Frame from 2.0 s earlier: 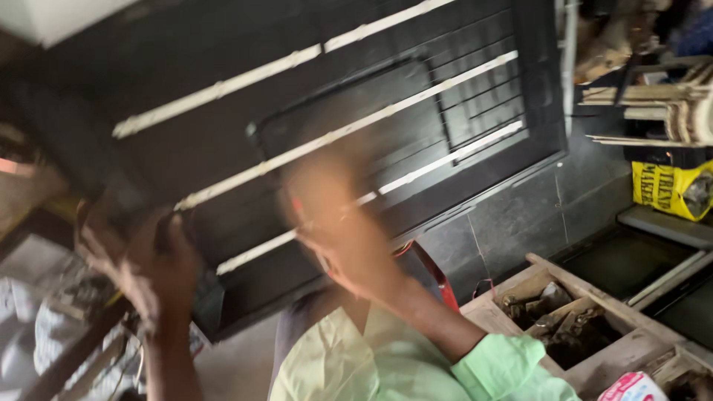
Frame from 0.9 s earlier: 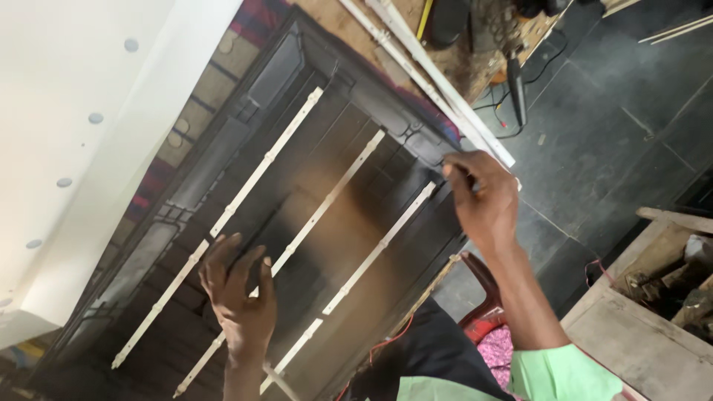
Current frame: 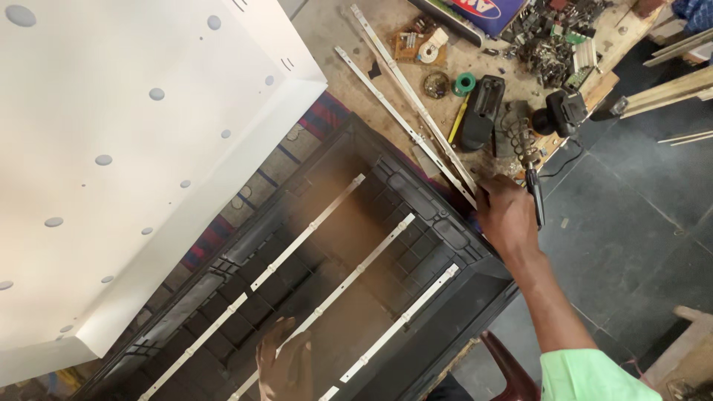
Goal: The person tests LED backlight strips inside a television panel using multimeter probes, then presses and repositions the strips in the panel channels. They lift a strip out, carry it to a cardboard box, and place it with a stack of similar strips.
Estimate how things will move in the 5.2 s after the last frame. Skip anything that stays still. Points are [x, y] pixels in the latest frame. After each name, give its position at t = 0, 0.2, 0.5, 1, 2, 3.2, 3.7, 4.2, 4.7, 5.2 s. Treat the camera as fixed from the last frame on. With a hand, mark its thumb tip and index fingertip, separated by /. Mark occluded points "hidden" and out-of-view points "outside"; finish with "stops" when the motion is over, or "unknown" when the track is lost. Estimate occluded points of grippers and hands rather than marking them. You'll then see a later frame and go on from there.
white LED backlight strip: [432, 125] [432, 125] [440, 132] [450, 158] [475, 154] [317, 278] [337, 307] [281, 321] [280, 298] [283, 292]
left hand: [307, 347]/[309, 335] [308, 346]/[310, 334] [308, 345]/[310, 334] [298, 350]/[297, 342] [315, 356]/[312, 346] [310, 359]/[318, 336] [310, 377]/[326, 371] [265, 351]/[258, 332] [258, 336]/[250, 319] [259, 332]/[251, 318]
right hand: [480, 193]/[480, 186] [482, 190]/[485, 182] [483, 188]/[487, 181] [479, 195]/[481, 196] [510, 233]/[508, 235] [403, 299]/[401, 279] [395, 225]/[403, 182] [400, 200]/[410, 186] [388, 188]/[386, 175] [389, 189]/[383, 174]

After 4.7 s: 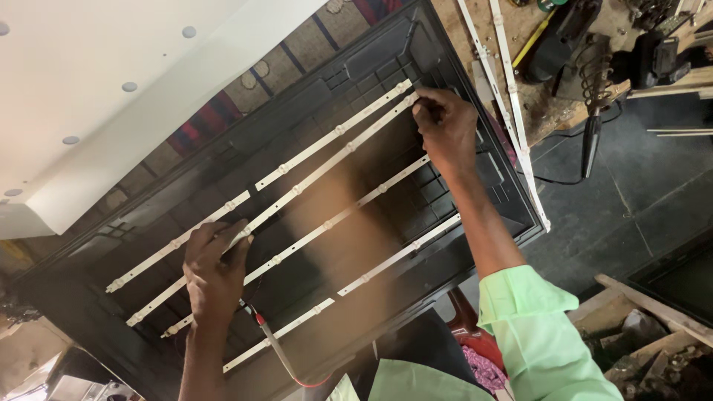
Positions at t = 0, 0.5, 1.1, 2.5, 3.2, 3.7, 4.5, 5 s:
white LED backlight strip: [276, 206] [282, 200] [280, 196] [280, 195] [284, 204] [299, 219] [299, 224] [298, 226]
left hand: [248, 240]/[242, 222] [249, 237]/[243, 221] [243, 234]/[237, 222] [239, 234]/[241, 221] [238, 246]/[241, 230] [253, 250]/[257, 237] [255, 260]/[257, 247] [254, 262]/[257, 248]
right hand: [416, 108]/[416, 93] [418, 109]/[417, 91] [417, 113]/[415, 92] [495, 121]/[500, 104] [455, 184]/[454, 171] [444, 189]/[443, 176] stops

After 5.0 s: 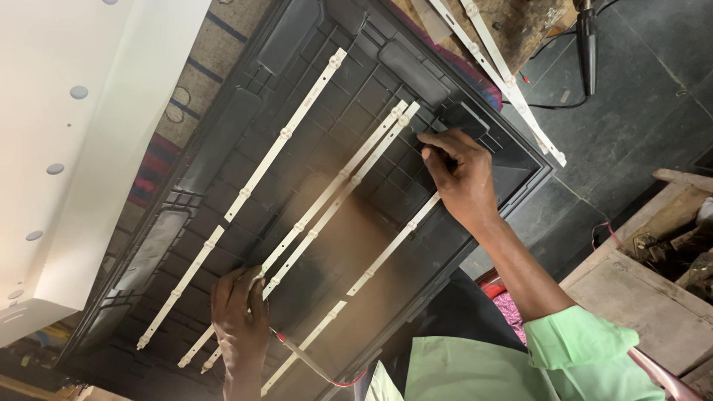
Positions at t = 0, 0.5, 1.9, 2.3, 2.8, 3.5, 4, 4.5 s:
left hand: [260, 281]/[258, 268] [260, 282]/[259, 268] [265, 284]/[264, 271] [266, 287]/[264, 274] [266, 287]/[266, 273] [262, 291]/[266, 274] [268, 289]/[271, 274] [270, 288]/[273, 274]
right hand: [425, 149]/[421, 136] [421, 149]/[417, 131] [421, 149]/[417, 132] [421, 149]/[416, 132] [420, 150]/[416, 133] [410, 133]/[406, 113] [405, 128]/[408, 112] [405, 125]/[405, 114]

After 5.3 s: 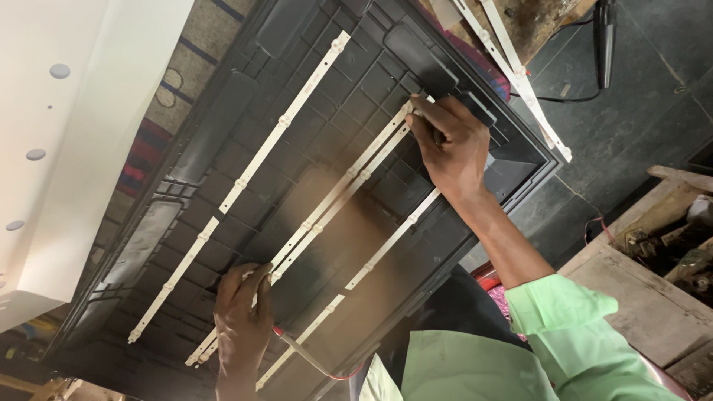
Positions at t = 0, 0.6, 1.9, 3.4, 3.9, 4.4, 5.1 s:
white LED backlight strip: [302, 228] [301, 230] [300, 229] [299, 229] [293, 227] [290, 229] [269, 212]
left hand: [266, 279]/[269, 265] [267, 280]/[268, 265] [266, 279]/[269, 263] [259, 279]/[262, 262] [267, 271]/[259, 260] [257, 269]/[255, 258] [233, 268]/[235, 260]
right hand: [412, 114]/[416, 95] [417, 123]/[424, 109] [416, 119]/[419, 107] stops

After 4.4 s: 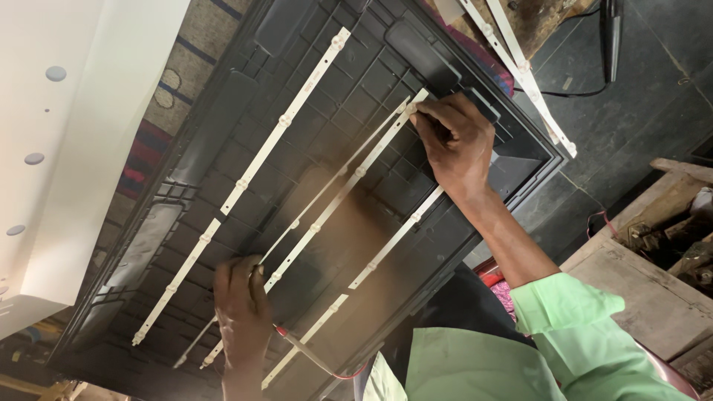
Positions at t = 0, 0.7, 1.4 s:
white LED backlight strip: [292, 228] [271, 212] [266, 207]
left hand: [259, 269]/[258, 257] [236, 269]/[237, 260] [263, 281]/[253, 271]

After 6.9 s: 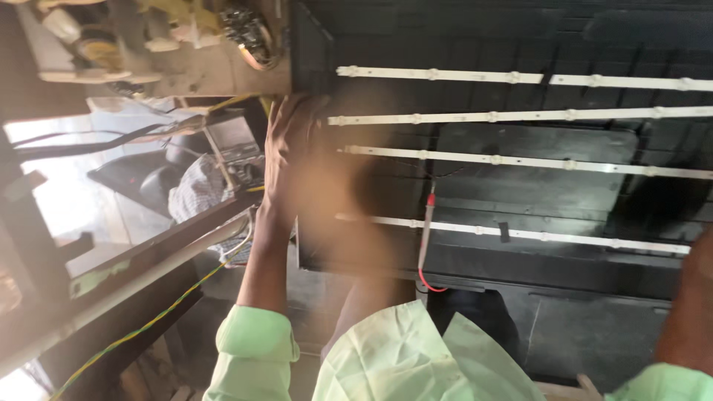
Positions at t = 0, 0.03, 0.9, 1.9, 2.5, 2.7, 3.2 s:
white LED backlight strip: [533, 116] [533, 116] [536, 127] outside outside outside outside
left hand: [319, 124]/[321, 101] [313, 122]/[315, 99] [307, 161]/[305, 145] [385, 219]/[388, 207] [426, 263]/[430, 247] [435, 268]/[439, 254] [542, 285]/[551, 266]

